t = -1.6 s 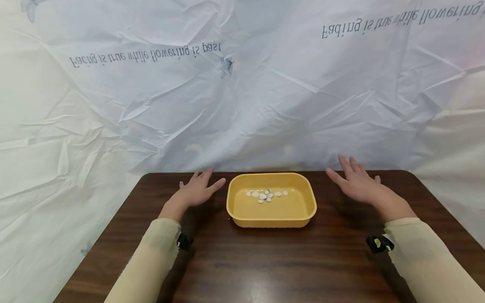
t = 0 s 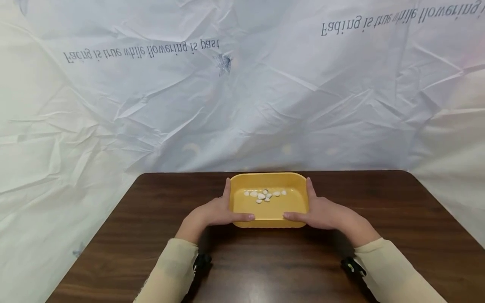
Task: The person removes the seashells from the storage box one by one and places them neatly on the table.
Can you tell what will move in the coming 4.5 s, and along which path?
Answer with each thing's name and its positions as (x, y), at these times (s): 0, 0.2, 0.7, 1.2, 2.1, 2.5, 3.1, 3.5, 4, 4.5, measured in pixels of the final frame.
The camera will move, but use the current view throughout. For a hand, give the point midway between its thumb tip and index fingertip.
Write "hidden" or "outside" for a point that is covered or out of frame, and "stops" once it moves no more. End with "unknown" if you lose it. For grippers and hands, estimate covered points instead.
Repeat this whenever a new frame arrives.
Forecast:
right hand: (301, 198) (301, 197) (301, 198) (301, 198) (304, 201) (304, 201) (304, 201) (304, 198) (271, 181) (262, 198)

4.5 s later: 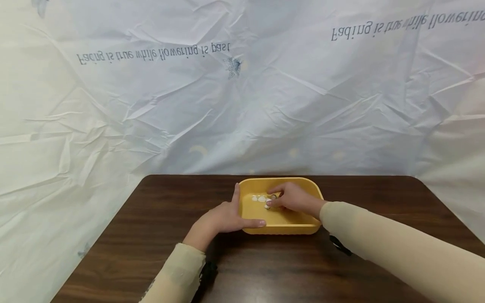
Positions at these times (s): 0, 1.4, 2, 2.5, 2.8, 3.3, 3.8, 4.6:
large white seashell: (269, 202) (273, 191) (305, 175) (322, 176) (309, 179) (304, 183) (271, 222) (251, 256)
right hand: (268, 201) (272, 194) (303, 177) (320, 177) (310, 182) (302, 188) (270, 227) (250, 263)

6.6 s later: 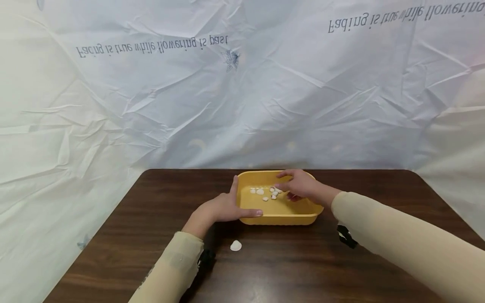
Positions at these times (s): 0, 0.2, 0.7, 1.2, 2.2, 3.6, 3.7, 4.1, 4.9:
large white seashell: (279, 190) (279, 190) (279, 191) (278, 193) (280, 196) (278, 199) (278, 199) (275, 202) (270, 184)
right hand: (277, 183) (279, 189) (279, 195) (279, 199) (282, 200) (279, 203) (278, 204) (276, 206) (270, 190)

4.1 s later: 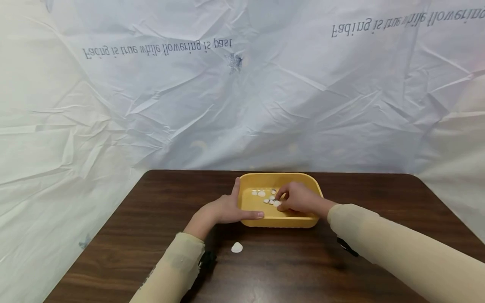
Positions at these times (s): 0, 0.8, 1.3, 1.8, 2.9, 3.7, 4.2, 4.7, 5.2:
large white seashell: (277, 204) (271, 186) (255, 232) (258, 240) (253, 248) stops
right hand: (278, 207) (272, 191) (253, 237) (257, 247) (252, 253) (266, 198) (270, 198) (271, 204) (271, 205)

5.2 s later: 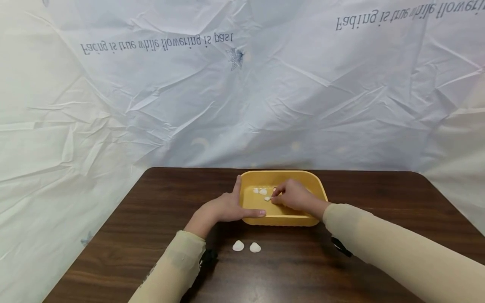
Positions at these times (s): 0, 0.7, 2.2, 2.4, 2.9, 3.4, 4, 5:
small white seashell: (272, 199) (271, 206) (266, 209) (267, 207) (273, 189) (266, 234) (271, 246) (270, 249)
right hand: (273, 202) (272, 204) (266, 213) (267, 211) (274, 195) (266, 238) (269, 252) (270, 253)

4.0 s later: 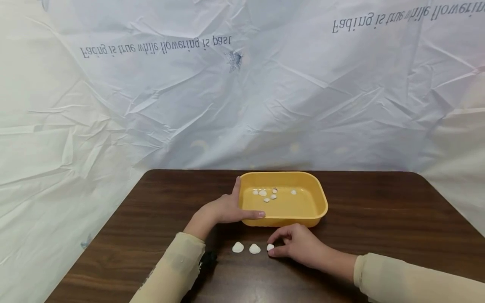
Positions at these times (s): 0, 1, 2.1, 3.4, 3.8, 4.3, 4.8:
right hand: (269, 254) (270, 255) (274, 192) (275, 201) stops

